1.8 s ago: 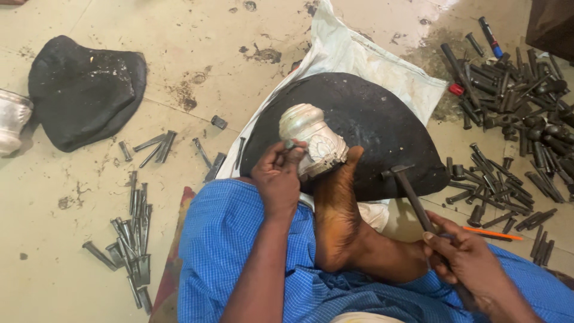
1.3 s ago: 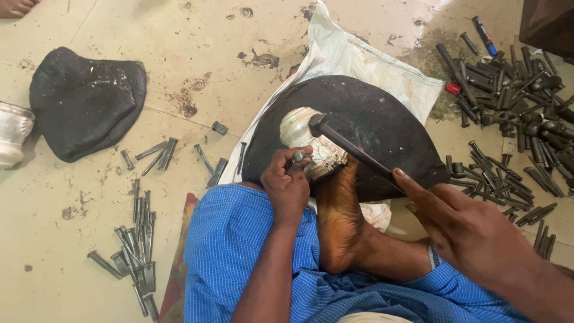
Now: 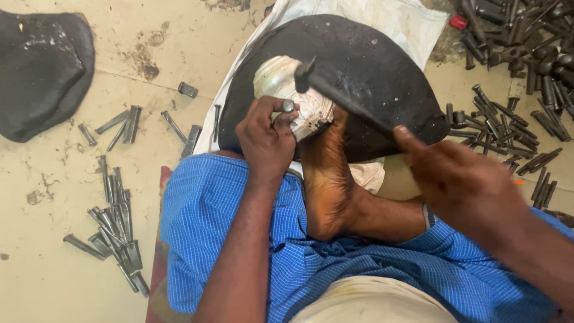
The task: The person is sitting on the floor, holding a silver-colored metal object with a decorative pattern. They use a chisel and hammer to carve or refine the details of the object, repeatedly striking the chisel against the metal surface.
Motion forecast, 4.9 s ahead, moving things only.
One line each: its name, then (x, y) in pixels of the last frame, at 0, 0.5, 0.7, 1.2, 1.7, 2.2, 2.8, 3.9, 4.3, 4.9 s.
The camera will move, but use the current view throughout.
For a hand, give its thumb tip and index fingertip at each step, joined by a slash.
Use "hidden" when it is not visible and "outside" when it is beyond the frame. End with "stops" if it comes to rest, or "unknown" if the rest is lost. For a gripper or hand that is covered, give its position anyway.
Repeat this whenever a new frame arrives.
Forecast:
dark-handled hammer: (368, 117) (365, 124) (409, 103) (391, 112) (378, 127) (383, 134) (376, 143) (422, 112) (418, 87) (421, 84)
small steel chisel: (287, 108) (292, 105) (292, 106) (296, 105) (299, 105) (302, 105) (303, 107) (276, 92) (290, 90) (279, 95)
left hand: (288, 106)/(287, 108) (292, 107)/(284, 106) (294, 105)/(286, 106) (295, 104)/(289, 105) (305, 103)/(291, 108) (294, 106)/(292, 101) (296, 109)/(290, 108) (285, 102)/(282, 90) (294, 98)/(290, 88) (283, 99)/(284, 91)
right hand: (419, 181)/(404, 143) (417, 186)/(404, 147) (423, 171)/(420, 134) (423, 168)/(423, 145) (414, 186)/(413, 159) (414, 182)/(413, 168) (406, 194)/(404, 165) (431, 153)/(442, 130) (448, 139)/(446, 92) (448, 146)/(453, 95)

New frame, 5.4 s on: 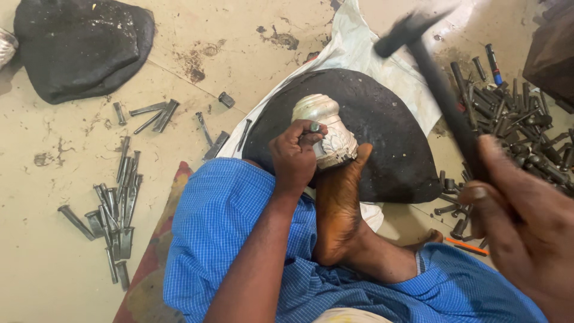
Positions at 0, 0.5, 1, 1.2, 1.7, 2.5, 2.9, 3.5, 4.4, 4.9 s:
dark-handled hammer: (450, 112) (460, 98) (444, 137) (419, 143) (390, 160) (437, 158) (393, 172) (411, 172) (429, 187) (472, 119)
small steel chisel: (314, 129) (315, 129) (322, 130) (324, 130) (327, 128) (332, 132) (333, 134) (337, 137) (315, 116) (314, 121)
left hand: (317, 130)/(320, 128) (312, 129)/(319, 126) (319, 131)/(321, 128) (320, 133)/(324, 128) (321, 129)/(327, 127) (329, 130)/(330, 129) (333, 132)/(331, 132) (333, 137)/(331, 133) (320, 127)/(322, 115) (318, 129)/(322, 120)
right hand: (478, 198)/(489, 151) (472, 197)/(478, 150) (431, 193)/(426, 164) (439, 198)/(438, 162) (422, 217)/(417, 175) (448, 207)/(453, 177) (428, 223)/(429, 197) (421, 214)/(426, 186) (433, 234)/(445, 206) (482, 203)/(499, 167)

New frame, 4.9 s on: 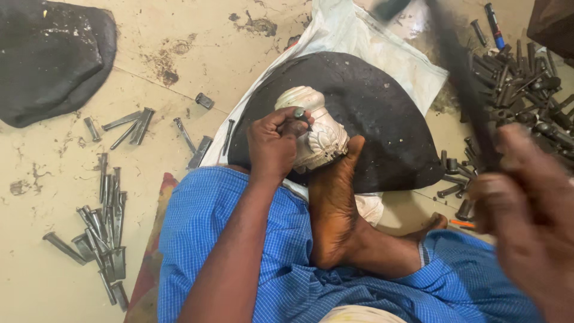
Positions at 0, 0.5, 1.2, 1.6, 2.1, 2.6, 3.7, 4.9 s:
dark-handled hammer: (471, 99) (561, 66) (443, 122) (410, 145) (434, 141) (388, 162) (383, 177) (411, 163)
small steel chisel: (299, 115) (299, 116) (310, 118) (313, 119) (317, 122) (320, 124) (324, 129) (306, 110)
left hand: (304, 122)/(307, 113) (305, 122)/(308, 112) (314, 120)/(311, 112) (316, 122)/(315, 112) (314, 123)/(319, 115) (315, 126)/(320, 120) (308, 129)/(323, 124) (305, 119)/(304, 108)
right hand: (485, 192)/(502, 150) (493, 191)/(513, 138) (461, 186)/(470, 151) (437, 208)/(437, 184) (442, 202)/(451, 176) (411, 220)/(411, 196) (399, 225)/(404, 197) (414, 203)/(417, 179)

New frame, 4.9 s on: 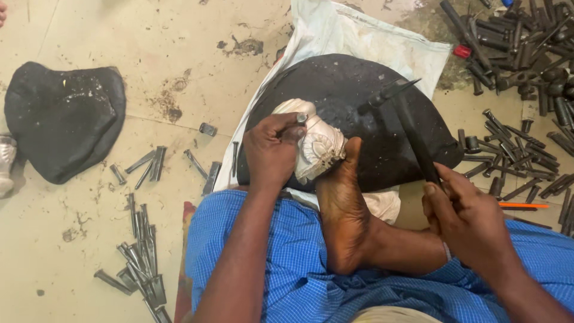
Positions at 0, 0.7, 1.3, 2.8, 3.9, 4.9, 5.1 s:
dark-handled hammer: (420, 151) (371, 92) (402, 70) (406, 139) (388, 162) (434, 142) (502, 67)
small steel chisel: (300, 119) (298, 118) (295, 115) (314, 127) (318, 132) (298, 129) (298, 129)
left hand: (301, 128)/(298, 118) (300, 126)/(305, 115) (296, 125)/(302, 115) (312, 128)/(316, 118) (304, 133)/(320, 124) (303, 132)/(301, 120) (304, 133)/(302, 122)
right hand: (430, 192)/(430, 166) (412, 163)/(399, 117) (453, 143)/(443, 103) (430, 198)/(436, 167) (410, 211)/(411, 179) (469, 197)/(475, 154) (509, 161)/(511, 154)

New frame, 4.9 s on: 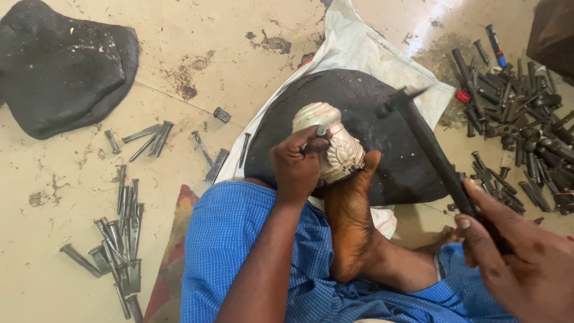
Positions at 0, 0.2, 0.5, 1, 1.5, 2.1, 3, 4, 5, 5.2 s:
dark-handled hammer: (444, 170) (522, 116) (422, 134) (439, 147) (405, 166) (407, 177) (419, 183) (385, 159) (400, 174) (455, 177)
small steel chisel: (320, 134) (320, 134) (316, 133) (325, 133) (334, 135) (341, 141) (330, 138) (314, 141) (328, 142) (330, 143)
left hand: (324, 138)/(325, 126) (324, 139)/(325, 128) (313, 142)/(319, 125) (316, 140)/(324, 127) (331, 139)/(332, 128) (331, 143)/(341, 134) (319, 144)/(329, 135) (319, 147)/(315, 134) (325, 146)/(327, 135) (327, 147)/(330, 135)
right hand: (469, 226)/(479, 188) (515, 198)/(516, 192) (467, 197)/(461, 154) (446, 196)/(454, 154) (437, 219)/(435, 188) (431, 230)/(435, 204) (433, 229)/(443, 201) (449, 218)/(424, 169) (442, 223)/(444, 192) (452, 218)/(457, 198)

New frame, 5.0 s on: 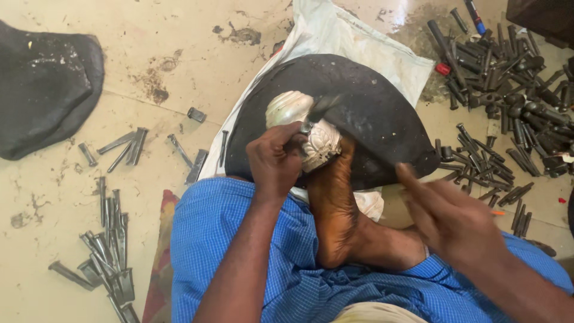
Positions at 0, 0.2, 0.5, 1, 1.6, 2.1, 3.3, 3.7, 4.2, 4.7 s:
dark-handled hammer: (377, 154) (431, 151) (438, 151) (400, 152) (413, 160) (385, 175) (367, 144) (397, 146) (398, 146) (377, 159)
small steel chisel: (304, 130) (306, 131) (308, 132) (313, 133) (316, 135) (304, 132) (298, 136) (301, 135) (304, 137) (309, 136)
left hand: (301, 135)/(301, 123) (303, 136)/(304, 123) (301, 136)/(306, 124) (305, 138)/(310, 127) (301, 143)/(312, 133) (292, 136)/(302, 129) (303, 138)/(297, 132) (301, 140)/(297, 131) (306, 139)/(302, 132) (308, 140)/(307, 133)
right hand: (422, 199)/(421, 168) (431, 193)/(434, 172) (431, 199)/(436, 175) (419, 203)/(422, 178) (423, 208)/(429, 185) (404, 215)/(410, 193) (420, 206)/(400, 147) (420, 217)/(405, 169) (421, 201)/(427, 173) (411, 212)/(406, 178)

